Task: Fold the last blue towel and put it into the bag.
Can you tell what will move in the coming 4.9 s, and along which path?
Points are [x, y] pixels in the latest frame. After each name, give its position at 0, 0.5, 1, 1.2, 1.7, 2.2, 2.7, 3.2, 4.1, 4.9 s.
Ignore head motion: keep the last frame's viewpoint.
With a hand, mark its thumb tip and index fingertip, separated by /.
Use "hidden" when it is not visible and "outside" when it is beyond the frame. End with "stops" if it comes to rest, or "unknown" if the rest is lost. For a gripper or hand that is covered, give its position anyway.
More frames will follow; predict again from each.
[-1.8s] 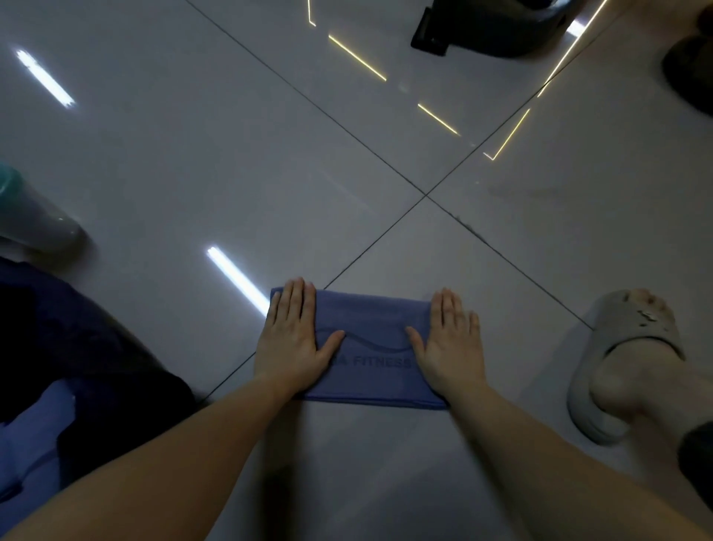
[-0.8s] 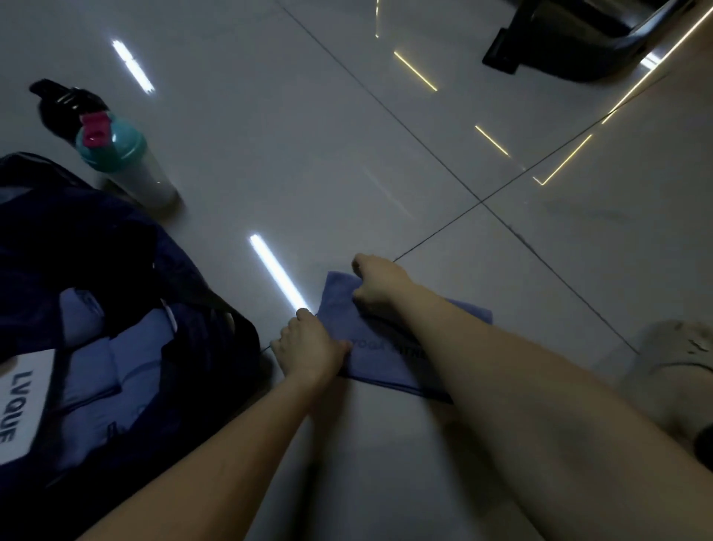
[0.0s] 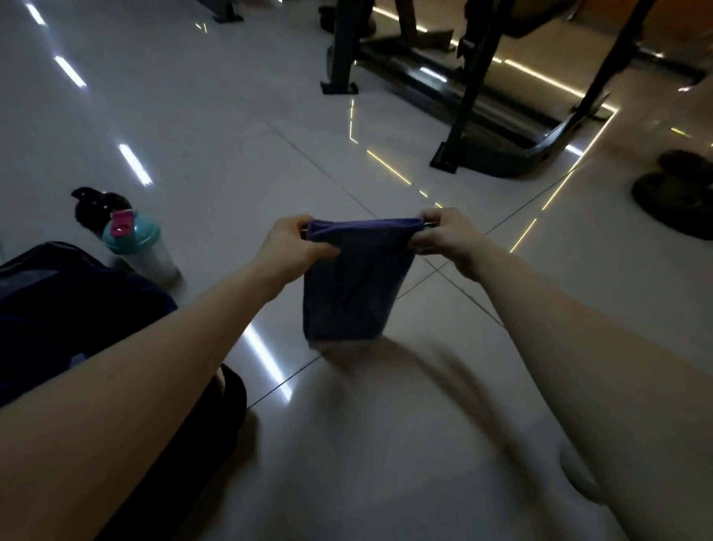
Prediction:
blue towel: [354, 279] [350, 351] [356, 443] [361, 435] [361, 419] [364, 416] [365, 417] [365, 417] [358, 382] [361, 412]
left hand: [335, 254]/[329, 241] [317, 383]/[310, 374] [311, 474]/[316, 473] [321, 426]/[321, 422] [330, 379]/[327, 384] [330, 368]/[320, 385] [354, 411]/[349, 377] [358, 412]/[350, 370] [335, 372]/[342, 349] [327, 423]/[318, 418]
right hand: [413, 246]/[411, 240] [391, 373]/[396, 367] [409, 482]/[414, 466] [415, 438]/[413, 439] [404, 405]/[409, 404] [405, 398]/[409, 402] [376, 419]/[384, 389] [374, 419]/[387, 381] [390, 374]/[385, 363] [389, 433]/[392, 424]

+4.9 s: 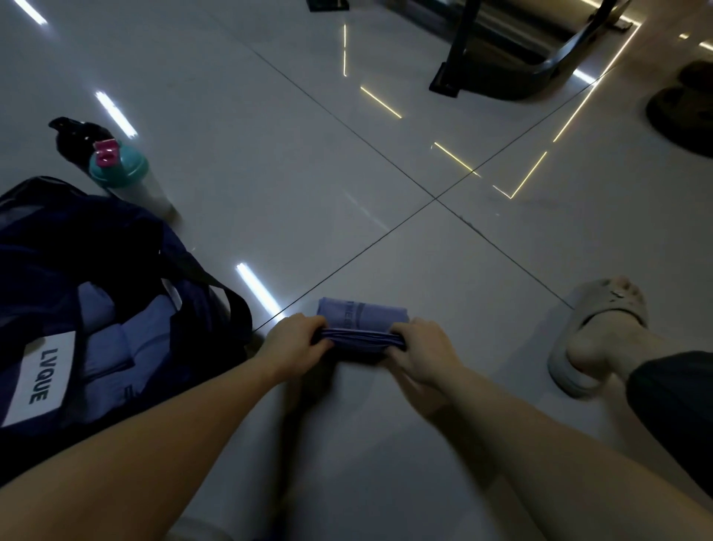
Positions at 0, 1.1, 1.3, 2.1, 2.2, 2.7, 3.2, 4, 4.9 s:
blue towel: [362, 330] [364, 323] [364, 321] [366, 319] [364, 318] [360, 317] [382, 296] [268, 257] [95, 255]
left hand: [330, 339]/[321, 336] [329, 300]/[323, 315] [326, 295]/[321, 312] [382, 340]/[375, 300] [380, 339]/[374, 298] [363, 337]/[362, 297] [381, 316]/[377, 307] [257, 316]/[287, 297] [95, 272]/[99, 272]
right hand: [389, 346]/[392, 339] [398, 303]/[403, 324] [399, 300]/[408, 318] [397, 302]/[408, 298] [387, 321]/[392, 297] [393, 330]/[382, 307] [398, 250]/[416, 263] [256, 192]/[257, 204] [90, 258]/[101, 250]

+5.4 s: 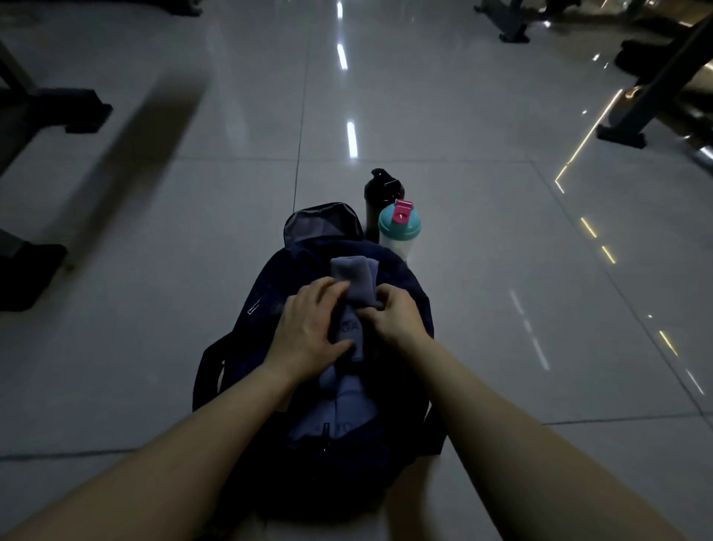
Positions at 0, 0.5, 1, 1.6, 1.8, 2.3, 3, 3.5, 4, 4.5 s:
blue towel: [353, 303] [360, 310] [361, 311] [363, 315] [360, 321] [360, 321] [360, 321] hidden hidden hidden
navy duffel bag: [323, 374] [323, 374] [327, 364] [330, 361] [331, 366] [329, 363] [329, 367] [330, 376] [487, 413] [696, 456]
left hand: [351, 342]/[344, 287] [365, 338]/[365, 278] [365, 339]/[372, 286] [360, 323]/[349, 298] [330, 339]/[310, 307] [291, 278]/[289, 289] [300, 279]/[289, 293] [310, 292]/[303, 308] [457, 317]/[457, 330] outside
right hand: [361, 310]/[370, 309] [386, 283]/[399, 263] [396, 253]/[401, 249] [397, 265]/[408, 242] [387, 291]/[420, 276] [428, 279]/[449, 294] [424, 314]/[426, 329] [395, 338]/[411, 344] [543, 324]/[577, 339] outside

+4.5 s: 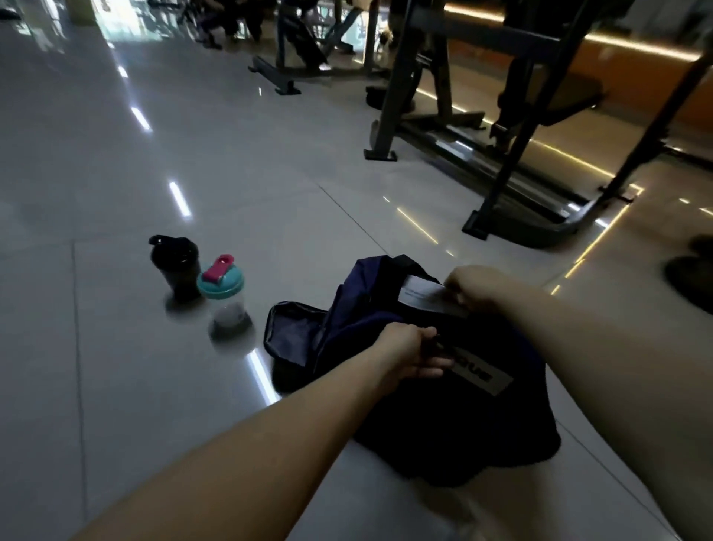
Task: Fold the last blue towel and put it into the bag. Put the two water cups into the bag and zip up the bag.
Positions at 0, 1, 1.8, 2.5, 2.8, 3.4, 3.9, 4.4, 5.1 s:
navy duffel bag: [429, 368] [427, 376] [435, 408] [437, 402] [438, 396] [437, 394] [435, 398] [440, 391] [435, 389]
clear shaker cup with teal lid: [224, 292] [224, 292] [224, 292] [224, 292] [224, 292] [251, 299] [336, 378] [351, 381] [375, 378]
left hand: [428, 334]/[436, 340] [357, 366]/[353, 370] [305, 411]/[275, 412] [284, 388]/[264, 405] [239, 311]/[222, 282] [260, 300]/[237, 271] [328, 406]/[329, 346] [340, 404]/[351, 346] [356, 403]/[368, 345]
right hand: [464, 298]/[455, 302] [457, 367]/[459, 362] [349, 407]/[388, 373] [348, 380]/[374, 347] [343, 362]/[350, 316] [355, 341]/[364, 340] [366, 337]/[368, 332] [355, 342]/[365, 348] [374, 329]/[386, 337]

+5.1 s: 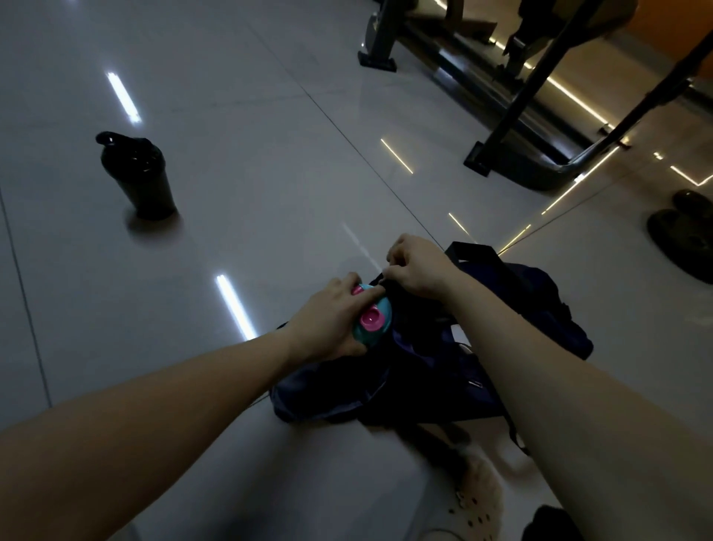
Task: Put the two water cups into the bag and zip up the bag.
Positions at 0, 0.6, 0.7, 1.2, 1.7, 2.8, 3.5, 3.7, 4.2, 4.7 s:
navy duffel bag: [451, 335] [447, 333] [450, 335] [452, 331] [453, 327] [460, 338] [437, 332] stops
clear shaker cup with teal lid: [372, 317] [373, 308] [378, 309] [383, 307] [385, 315] [385, 306] [372, 308] [378, 310] [366, 325] [362, 310]
left hand: [363, 345]/[377, 284] [389, 335]/[372, 284] [394, 338]/[373, 285] [397, 329]/[376, 301] [384, 341]/[383, 267] [393, 329]/[366, 305] [388, 329]/[354, 306] [393, 342]/[356, 309] [380, 355]/[349, 315] [361, 332]/[338, 309]
right hand: [386, 268]/[400, 277] [393, 274]/[423, 273] [392, 293]/[417, 304] [394, 289]/[408, 307] [401, 303]/[407, 298] [429, 315]/[441, 283] [425, 366]/[435, 372] [445, 357]/[447, 369] [441, 372]/[449, 383] [410, 366]/[428, 385]

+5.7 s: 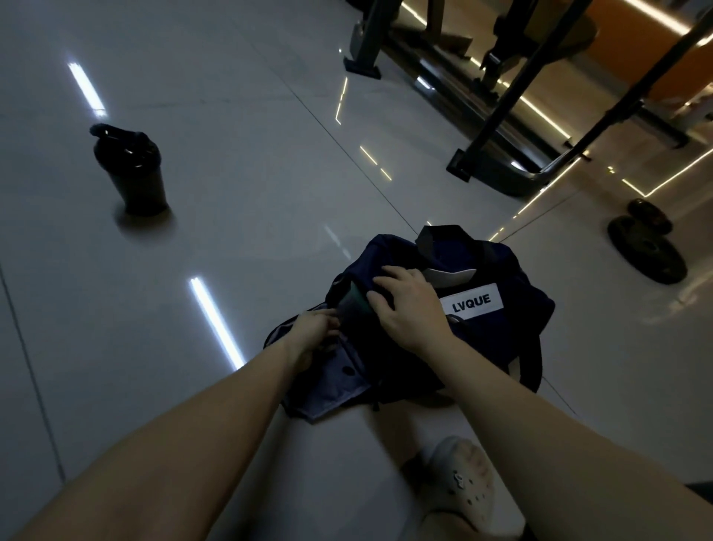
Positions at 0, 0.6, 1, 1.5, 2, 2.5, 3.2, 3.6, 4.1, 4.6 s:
black shaker cup: [131, 170] [131, 170] [131, 170] [131, 170] [145, 174] [251, 204] [344, 324] [375, 339] [374, 333] [393, 329]
left hand: [332, 326]/[337, 316] [357, 322]/[344, 304] [326, 291]/[330, 307] [172, 187]/[171, 189] [162, 177]/[141, 138] [237, 167]/[240, 161] [381, 345]/[340, 297] [393, 362]/[366, 308] [386, 344]/[373, 303] [418, 341]/[386, 309]
right hand: [373, 290]/[376, 274] [387, 292]/[378, 263] [386, 284]/[384, 262] [250, 205]/[243, 181] [166, 180]/[164, 146] [243, 219]/[245, 198] [412, 344]/[420, 339] [432, 348]/[447, 359] [414, 321]/[425, 311] [424, 318]/[438, 333]

